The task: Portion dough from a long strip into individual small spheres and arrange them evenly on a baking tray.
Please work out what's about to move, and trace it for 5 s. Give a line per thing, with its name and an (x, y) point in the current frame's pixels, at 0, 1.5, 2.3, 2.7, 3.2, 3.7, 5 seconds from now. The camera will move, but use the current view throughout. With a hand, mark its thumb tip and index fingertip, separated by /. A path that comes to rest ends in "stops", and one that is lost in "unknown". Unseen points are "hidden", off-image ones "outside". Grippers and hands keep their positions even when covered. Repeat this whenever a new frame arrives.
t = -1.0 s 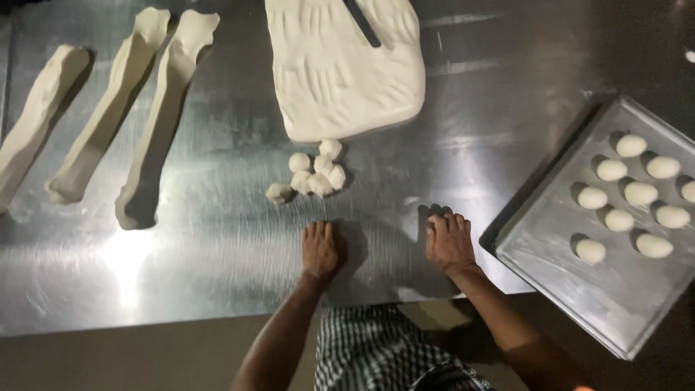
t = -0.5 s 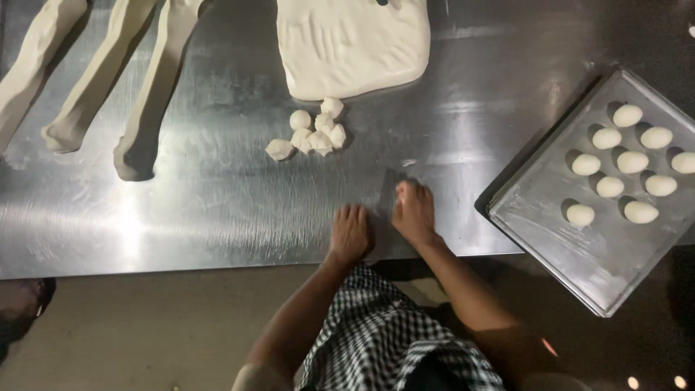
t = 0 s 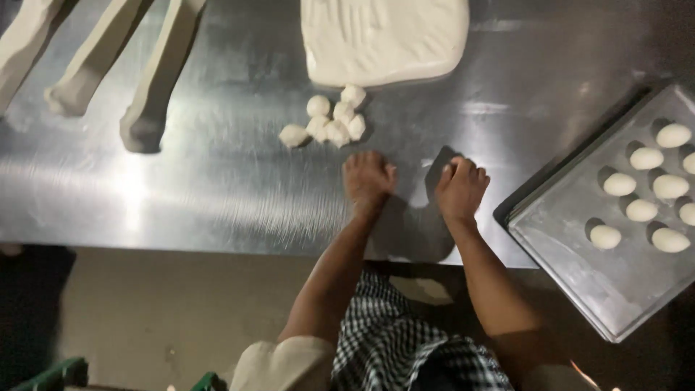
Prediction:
small dough ball: (454, 172) (444, 152) (442, 142) (458, 180) (439, 166) (659, 271) (660, 261)
left hand: (390, 168)/(378, 163) (381, 155)/(371, 146) (395, 159)/(386, 147) (380, 172)/(378, 160) (400, 173)/(406, 150) (558, 212)/(581, 193) (601, 193)/(628, 166)
right hand: (442, 171)/(449, 164) (440, 152)/(446, 148) (434, 141)/(440, 138) (446, 175)/(456, 168) (435, 173)/(438, 156) (635, 262)/(661, 261) (637, 214)/(664, 198)

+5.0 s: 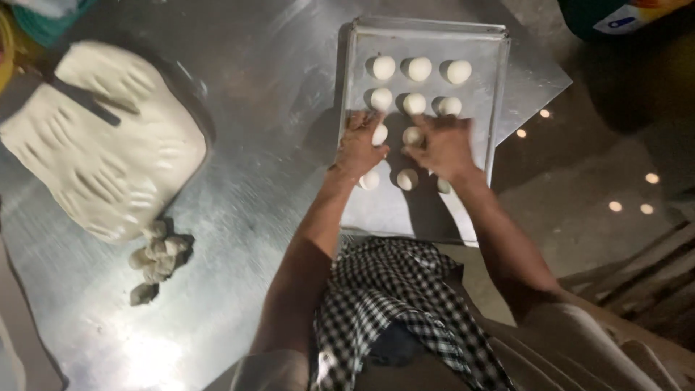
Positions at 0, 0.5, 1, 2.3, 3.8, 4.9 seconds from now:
left hand: (386, 150)/(380, 119) (376, 179)/(378, 159) (377, 182)/(381, 154) (334, 221)/(330, 223) stops
right hand: (415, 150)/(419, 125) (443, 152)/(454, 127) (404, 180)/(407, 161) (419, 12)/outside (418, 64)/(452, 25) (340, 107)/(363, 71)

